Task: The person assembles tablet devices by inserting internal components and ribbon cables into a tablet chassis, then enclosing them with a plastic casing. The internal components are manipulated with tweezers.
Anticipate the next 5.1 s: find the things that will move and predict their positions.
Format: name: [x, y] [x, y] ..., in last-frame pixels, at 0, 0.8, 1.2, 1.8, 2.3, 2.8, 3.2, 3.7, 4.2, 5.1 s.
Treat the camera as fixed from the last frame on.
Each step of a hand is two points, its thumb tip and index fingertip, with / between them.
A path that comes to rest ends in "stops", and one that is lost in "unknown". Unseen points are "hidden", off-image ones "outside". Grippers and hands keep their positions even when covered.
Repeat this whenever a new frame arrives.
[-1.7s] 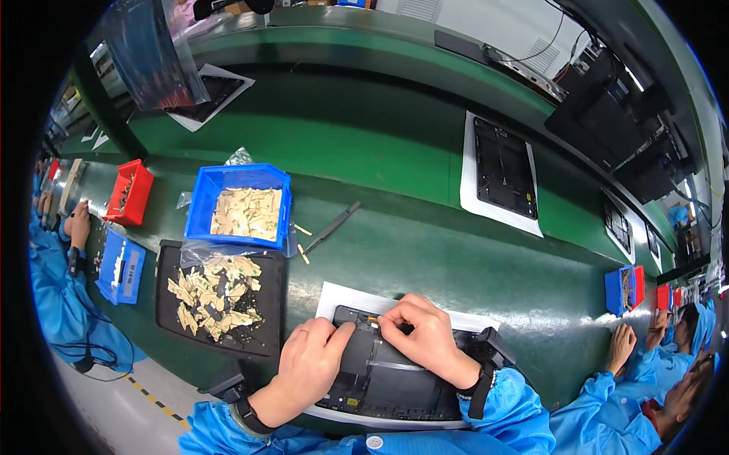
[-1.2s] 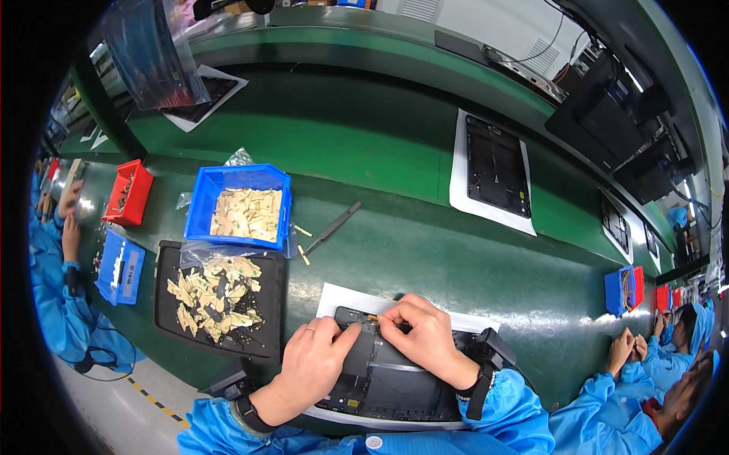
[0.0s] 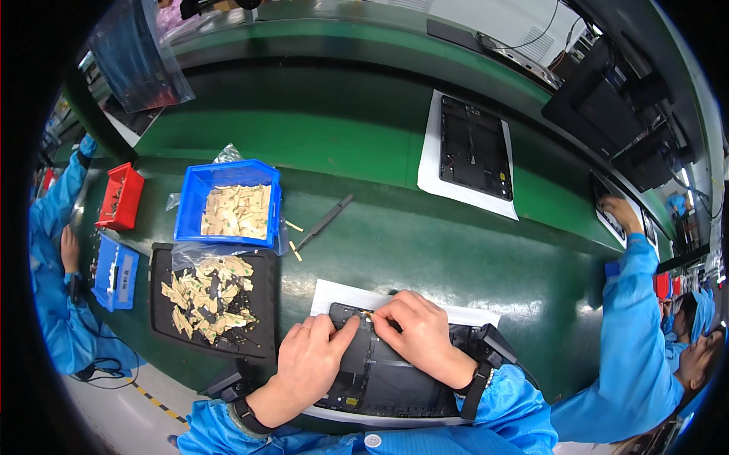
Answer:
left hand: [335, 343]/[353, 323] [336, 342]/[355, 320] [335, 345]/[352, 319] [336, 343]/[355, 319] [337, 342]/[350, 314] [341, 341]/[371, 317] [340, 343]/[375, 316] [346, 348]/[362, 315] [343, 346]/[348, 322] [358, 355]/[360, 344]
right hand: [377, 319]/[386, 320] [375, 320]/[382, 320] [387, 323]/[379, 314] [397, 322]/[373, 322] [396, 315]/[372, 320] [408, 305]/[392, 303] [409, 308]/[392, 304] [417, 307]/[396, 299] [382, 314]/[384, 312] [370, 308]/[382, 304]

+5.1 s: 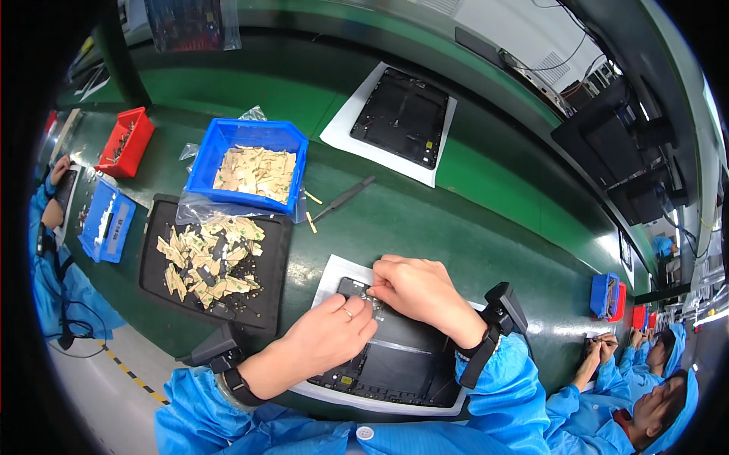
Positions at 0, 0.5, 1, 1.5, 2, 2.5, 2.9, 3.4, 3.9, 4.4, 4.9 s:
black tablet chassis with white sheet: [391, 347] [404, 351] [445, 319] [465, 137] stops
black tablet chassis with white sheet: [401, 117] [401, 117] [401, 117] [401, 117] [355, 90] [396, 76] [429, 314] [407, 374] [390, 370] [395, 364] [395, 364]
left hand: [356, 334]/[359, 323] [359, 297]/[336, 241] [350, 296]/[345, 256] [388, 320]/[395, 277] [396, 341]/[412, 307] [389, 317]/[379, 264] [377, 337]/[378, 302] [337, 349]/[319, 305] [343, 372]/[346, 356] [228, 248]/[217, 241] [235, 247]/[230, 241]
right hand: [373, 289]/[385, 286] [389, 295]/[401, 285] [478, 330]/[478, 310] [557, 173]/[558, 182] [398, 122]/[405, 122] [448, 90]/[445, 81] [447, 375]/[460, 373] [396, 337]/[403, 328] [342, 336]/[348, 333] [365, 332]/[369, 329] [364, 340]/[368, 336]

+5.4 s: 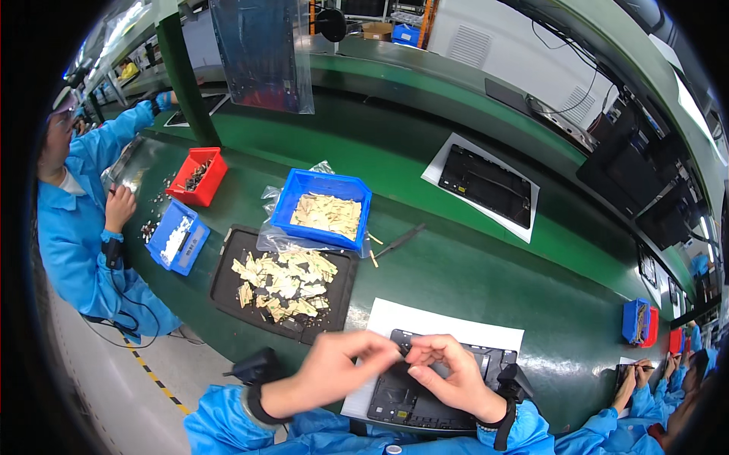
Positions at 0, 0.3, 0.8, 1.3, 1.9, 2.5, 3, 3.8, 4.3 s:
small black and gold ribbon cable: [402, 354] [416, 369] [414, 364] [415, 347] [416, 338] [404, 329] [424, 309] [402, 332] [385, 329]
left hand: [390, 357]/[392, 347] [407, 364]/[417, 365] [408, 373]/[405, 365] [392, 358]/[405, 342] [409, 346]/[409, 332] [395, 331]/[395, 325] [318, 235]/[326, 221] [382, 343]/[392, 336] [371, 341]/[378, 336]
right hand: [410, 369]/[411, 347] [421, 364]/[421, 357] [415, 364]/[416, 356] [420, 359]/[422, 349] [415, 352]/[417, 341] [407, 337]/[407, 330] [431, 315]/[431, 313] [412, 339]/[402, 346] [395, 339]/[391, 345]

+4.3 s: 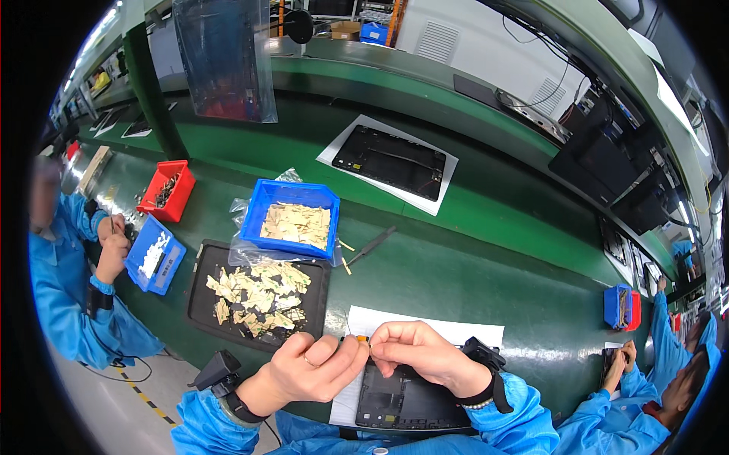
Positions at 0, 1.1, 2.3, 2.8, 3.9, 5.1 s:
small black and gold ribbon cable: [361, 339] [393, 354] [400, 348] stops
left hand: [349, 351]/[355, 346] [385, 361]/[380, 331] [381, 368]/[385, 359] [373, 373]/[386, 356] stops
right hand: [373, 348]/[370, 354] [407, 359]/[404, 347] [412, 347]/[417, 349] [411, 350]/[418, 351] [407, 352]/[416, 351] [425, 359]/[409, 349]

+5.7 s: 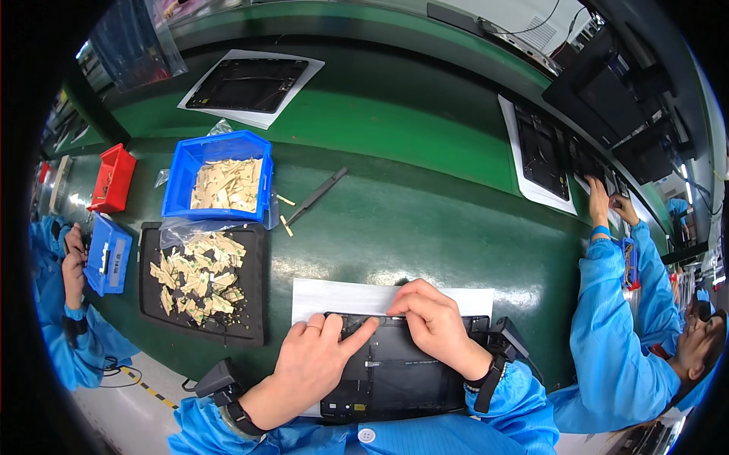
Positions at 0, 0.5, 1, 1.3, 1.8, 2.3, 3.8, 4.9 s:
black tablet chassis with white sheet: [401, 365] [401, 365] [401, 365] [401, 365] [401, 365] [409, 370] [283, 84] [283, 84]
black tablet chassis with white sheet: [542, 152] [542, 152] [542, 152] [542, 152] [542, 152] [542, 152] [487, 134] [417, 347]
left hand: [338, 349]/[373, 322] [337, 353]/[349, 320] [346, 349]/[340, 342] [351, 353]/[347, 349] [341, 347]/[344, 335] [352, 332]/[338, 305] [319, 287]/[318, 264] [309, 329]/[283, 279]
right hand: [409, 309]/[394, 310] [407, 310]/[392, 310] [362, 320]/[364, 312] [359, 317]/[366, 311] [360, 317]/[367, 309] [399, 337]/[406, 313] [513, 165]/[517, 163] [482, 381]/[466, 375]

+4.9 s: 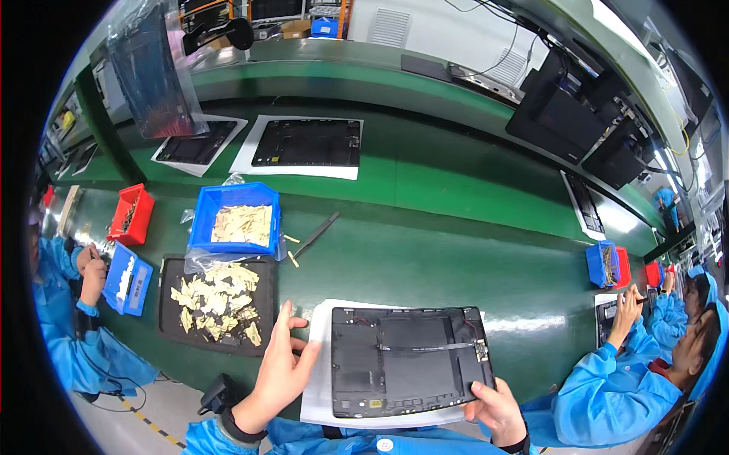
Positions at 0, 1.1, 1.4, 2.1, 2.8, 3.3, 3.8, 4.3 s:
black tablet chassis with white sheet: [410, 359] [378, 376] [410, 358] [393, 366] [369, 366] [372, 372] stops
small black and gold ribbon cable: hidden hidden hidden hidden [263, 336] [348, 355] [345, 354] [341, 342]
left hand: [313, 346]/[289, 304] [339, 354]/[335, 349] [349, 362]/[350, 354] [332, 329]/[324, 323] [263, 344]/[255, 343] [329, 347]/[351, 343] [339, 362]/[343, 355] [326, 350]/[319, 346]
right hand: [475, 386]/[461, 385] [417, 335]/[419, 333] [436, 321]/[436, 310] [431, 320]/[427, 317] [399, 336]/[393, 320] [361, 357]/[360, 352] [350, 354]/[346, 349] [353, 350]/[349, 329]

